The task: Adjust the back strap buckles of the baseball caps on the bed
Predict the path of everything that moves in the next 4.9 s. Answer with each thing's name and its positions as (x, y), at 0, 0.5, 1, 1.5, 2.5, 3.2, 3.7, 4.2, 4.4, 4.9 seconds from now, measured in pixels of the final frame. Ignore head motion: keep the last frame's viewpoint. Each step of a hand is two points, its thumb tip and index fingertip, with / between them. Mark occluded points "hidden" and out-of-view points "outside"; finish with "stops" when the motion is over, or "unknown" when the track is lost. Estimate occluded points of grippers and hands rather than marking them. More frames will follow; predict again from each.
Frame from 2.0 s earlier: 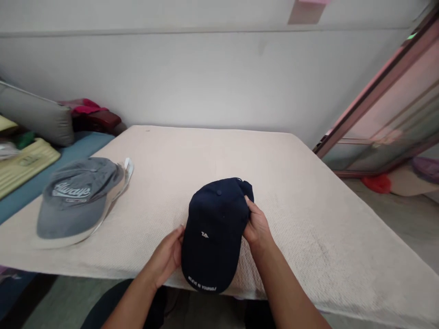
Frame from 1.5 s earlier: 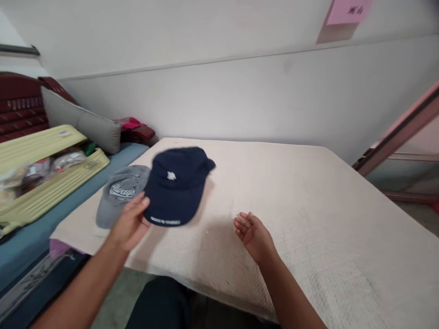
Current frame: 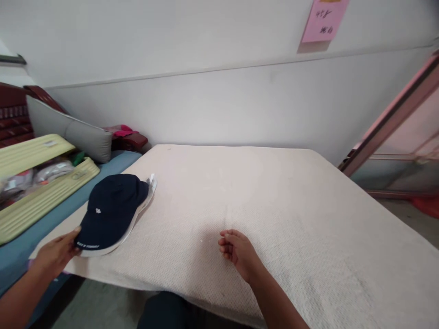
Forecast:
navy baseball cap: (115, 205) (113, 208) (113, 208) (113, 208) (113, 208) (113, 208) (113, 208) (111, 208) (106, 207) (111, 198)
right hand: (224, 235)/(223, 234) (245, 221)/(240, 227) (327, 209)/(284, 221) (320, 218)/(280, 236) (287, 210)/(260, 229) (229, 250)/(226, 257) (226, 248)/(222, 254) stops

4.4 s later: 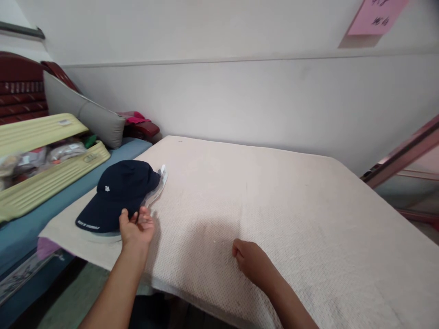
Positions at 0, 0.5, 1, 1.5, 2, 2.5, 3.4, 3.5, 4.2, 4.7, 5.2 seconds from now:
navy baseball cap: (119, 194) (125, 185) (132, 177) (234, 207) (280, 262) (272, 302) (269, 305) (269, 305) (277, 317) stops
right hand: (241, 252)/(238, 258) (241, 251)/(238, 258) (240, 249)/(237, 257) (283, 214)/(261, 214) (316, 258)/(313, 256) (314, 261)/(300, 251) (311, 232)/(298, 229) (299, 237)/(286, 233) (278, 251)/(279, 261) (274, 251)/(274, 261) (272, 253)/(274, 262)

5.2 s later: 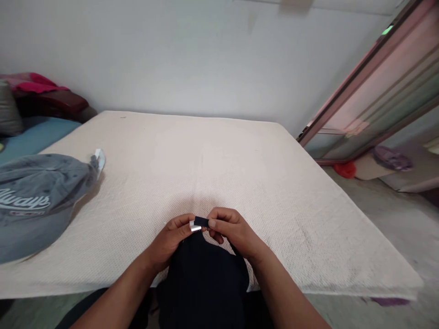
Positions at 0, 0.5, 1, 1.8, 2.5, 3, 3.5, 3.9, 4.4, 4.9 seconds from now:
left hand: (198, 223)/(200, 227) (196, 220)/(198, 224) (195, 221)/(198, 222) (201, 229)/(202, 235) (204, 232)/(198, 232) (197, 221)/(203, 235) (197, 225)/(195, 235) (200, 226)/(196, 240) (199, 234)/(197, 240) (202, 236)/(196, 240)
right hand: (208, 222)/(210, 230) (210, 218)/(211, 227) (209, 224)/(210, 231) (208, 230)/(211, 237) (211, 224)/(207, 224) (207, 229)/(201, 222) (214, 230)/(217, 234) (209, 234)/(214, 237) (207, 233)/(214, 237) (212, 235)/(213, 234)

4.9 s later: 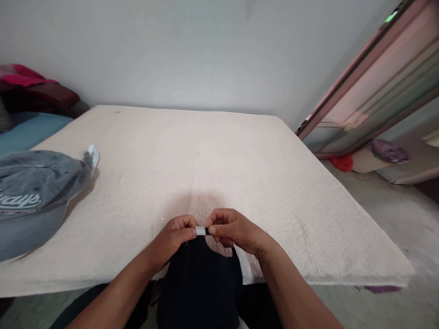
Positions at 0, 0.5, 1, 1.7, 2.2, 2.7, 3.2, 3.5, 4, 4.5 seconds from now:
left hand: (199, 232)/(193, 236) (195, 226)/(192, 234) (197, 231)/(192, 236) (196, 235)/(194, 243) (198, 233)/(194, 237) (203, 248)/(200, 237) (201, 243)/(199, 238) (200, 239)/(201, 235) (199, 238)/(199, 236) (198, 250)/(200, 238)
right hand: (209, 230)/(210, 229) (211, 230)/(215, 232) (206, 228)/(213, 232) (205, 234)/(207, 231) (203, 231)/(208, 230) (204, 234)/(205, 229) (204, 236)/(205, 232) (204, 238)/(204, 233) stops

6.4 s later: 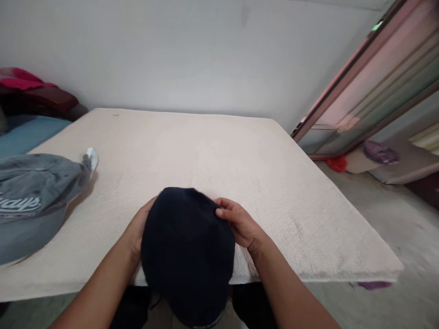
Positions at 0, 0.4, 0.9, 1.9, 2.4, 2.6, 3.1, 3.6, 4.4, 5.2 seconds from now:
navy baseball cap: (188, 253) (213, 229) (186, 196) (285, 145) (288, 153) stops
gray baseball cap with white lettering: (31, 203) (31, 203) (31, 203) (31, 203) (31, 203) (31, 203) (31, 203) (31, 203) hidden (191, 214)
left hand: (167, 197)/(174, 205) (188, 210)/(195, 211) (162, 187)/(165, 181) (189, 196)/(193, 193) (171, 196)/(170, 195) (133, 200)/(128, 199) (44, 239)/(35, 239) outside outside (169, 258)/(173, 243)
right hand: (217, 212)/(214, 207) (240, 185)/(238, 189) (223, 207)/(215, 206) (306, 160)/(302, 159) unknown

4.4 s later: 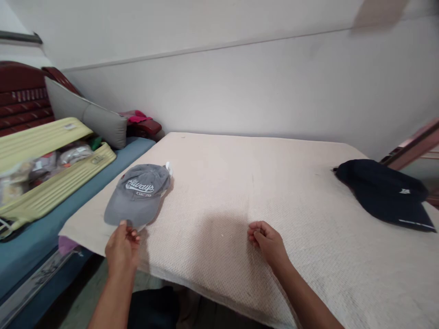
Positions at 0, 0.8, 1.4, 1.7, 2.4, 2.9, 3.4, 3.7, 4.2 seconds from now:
gray baseball cap with white lettering: (138, 193) (261, 238) (249, 278) (256, 299) (257, 282) (263, 296) (260, 301) stops
left hand: (129, 223)/(127, 226) (247, 276)/(245, 262) (220, 245)/(219, 229) (227, 266)/(234, 256) (243, 234)/(243, 226) (254, 231)/(254, 233) (260, 232)/(259, 238) (258, 232)/(258, 238) (259, 239)/(256, 240)
right hand: (253, 232)/(251, 229) (290, 222)/(277, 217) (315, 255)/(286, 245) (324, 295)/(288, 264) (311, 226)/(306, 226) (309, 219)/(299, 220) (265, 234)/(265, 238) (261, 236)/(262, 235) (260, 237)/(263, 238)

